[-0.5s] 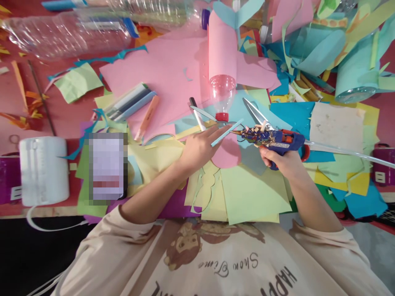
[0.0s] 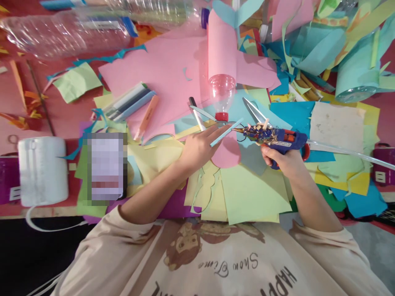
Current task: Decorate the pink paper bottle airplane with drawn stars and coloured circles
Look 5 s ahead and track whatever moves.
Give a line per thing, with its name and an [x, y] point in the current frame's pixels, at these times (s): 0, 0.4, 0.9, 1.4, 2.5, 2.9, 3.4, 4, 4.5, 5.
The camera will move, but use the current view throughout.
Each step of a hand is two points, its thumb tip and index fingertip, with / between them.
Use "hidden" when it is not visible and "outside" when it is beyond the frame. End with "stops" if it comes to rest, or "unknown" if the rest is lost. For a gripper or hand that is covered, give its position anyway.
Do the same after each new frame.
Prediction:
blue hot glue gun: [280, 139] [281, 138] [283, 137] [285, 136] [286, 136] [285, 135] [286, 133] [288, 132] [300, 128] [346, 137]
pink paper wing: [226, 148] [226, 148] [226, 147] [226, 148] [226, 147] [226, 147] [226, 146] [226, 146] [227, 147] [200, 146]
left hand: [220, 137]/[229, 125] [220, 136]/[229, 125] [220, 136]/[228, 126] [218, 136]/[227, 126] [219, 136]/[227, 126] [218, 137]/[228, 126] [219, 137]/[228, 126] [220, 136]/[228, 125] [222, 138]/[229, 131] [201, 131]/[202, 136]
right hand: [260, 148]/[265, 156] [261, 147]/[265, 153] [263, 146]/[267, 153] [264, 145]/[268, 151] [266, 143]/[268, 149] [265, 144]/[269, 149] [267, 142]/[271, 150] [267, 141]/[272, 146] [278, 135]/[277, 136] [335, 146]/[337, 146]

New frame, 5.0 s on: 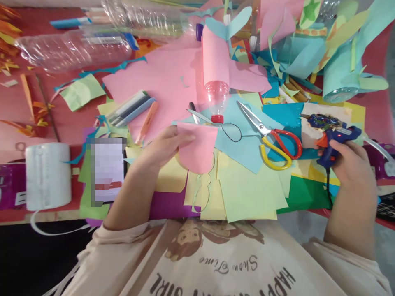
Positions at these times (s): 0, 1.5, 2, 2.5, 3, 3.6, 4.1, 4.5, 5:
blue hot glue gun: [333, 134] [326, 137] stops
pink paper wing: [197, 147] [183, 147] [176, 151] [165, 139] [182, 137] [185, 135] [186, 135] stops
pink paper bottle airplane: [216, 66] [230, 130] [225, 132] stops
left hand: [197, 133]/[199, 138] [178, 130]/[176, 134] [180, 132]/[175, 133] [182, 119]/[182, 120] [198, 122]/[199, 124] [204, 120]/[203, 122] [201, 122]/[204, 120] [203, 121]/[205, 121] [207, 122]/[205, 125]
right hand: [325, 143]/[327, 143] [245, 167]/[243, 160] [219, 181]/[210, 150] [224, 178]/[213, 156] [225, 179]/[221, 156] stops

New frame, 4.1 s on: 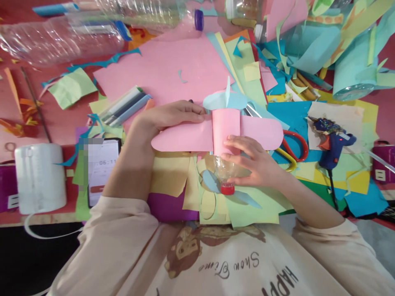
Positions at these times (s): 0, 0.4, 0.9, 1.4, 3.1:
right hand: [227, 182]/[219, 159] [227, 182]/[221, 159] [227, 182]/[222, 159] [227, 182]/[220, 159] [229, 175]/[222, 151]

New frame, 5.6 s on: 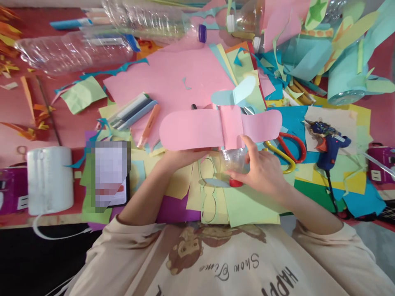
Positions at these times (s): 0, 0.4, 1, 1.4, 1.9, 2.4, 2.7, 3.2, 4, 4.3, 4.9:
pink paper wing: hidden [197, 130] [218, 120] [218, 116] stops
pink paper bottle airplane: [232, 132] [222, 100] [225, 86] stops
light blue paper sheet: [250, 150] [250, 150] [250, 150] [250, 150] [250, 150] [239, 156] [230, 197] [221, 174] [237, 158] [237, 164] [239, 168]
right hand: [227, 169]/[240, 136] [250, 131]/[254, 112] [262, 111]/[255, 96] [235, 163]/[234, 153] [246, 168]/[242, 172] [254, 149]/[243, 136] [266, 143]/[251, 129] [269, 140]/[250, 136] [264, 136]/[259, 129] [261, 139]/[255, 134] [253, 143]/[240, 137]

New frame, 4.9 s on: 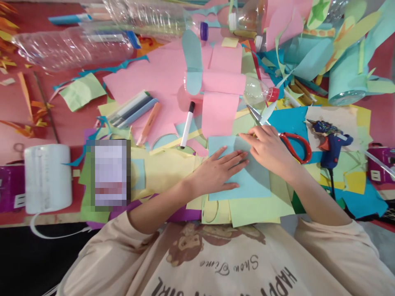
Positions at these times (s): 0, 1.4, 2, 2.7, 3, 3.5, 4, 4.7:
left hand: [239, 185]/[248, 162] [236, 172]/[239, 153] [237, 172]/[238, 152] [236, 170]/[234, 156] [236, 170]/[235, 156] [235, 166]/[233, 151] [232, 167]/[226, 152] [220, 166]/[221, 152]
right hand: [254, 142]/[241, 136] [247, 158]/[237, 148] [246, 160]/[233, 148] [244, 160]/[234, 155] [243, 160]/[235, 152] [247, 158]/[241, 155] [253, 160]/[248, 155] [264, 160]/[262, 157]

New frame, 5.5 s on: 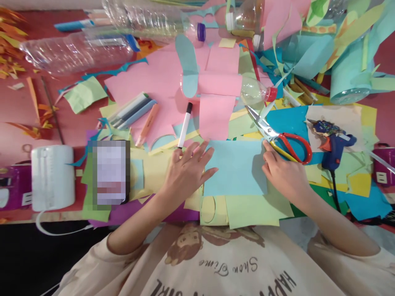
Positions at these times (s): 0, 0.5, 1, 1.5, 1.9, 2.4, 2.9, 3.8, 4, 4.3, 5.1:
light blue paper sheet: [236, 168] [235, 168] [255, 147] [222, 85] [211, 70] [205, 66] [215, 63] [222, 77] [223, 76] [221, 78] [216, 81]
red and yellow scissors: [275, 137] [275, 137] [275, 137] [274, 137] [276, 139] [300, 171] [286, 171] [262, 172] [261, 172] [261, 172] [256, 171]
left hand: [213, 166]/[215, 151] [218, 151]/[217, 140] [220, 144]/[216, 151] [207, 131]/[209, 128] [204, 131]/[206, 124] [201, 128]/[203, 120] [203, 130]/[203, 128] [207, 136]/[210, 132] [207, 136]/[210, 131] [207, 135]/[210, 130] [205, 135]/[207, 132]
right hand: [269, 160]/[268, 159] [268, 143]/[264, 146] [289, 122]/[291, 97] [283, 154]/[279, 131] [283, 149]/[280, 136] [299, 184]/[286, 168] unknown

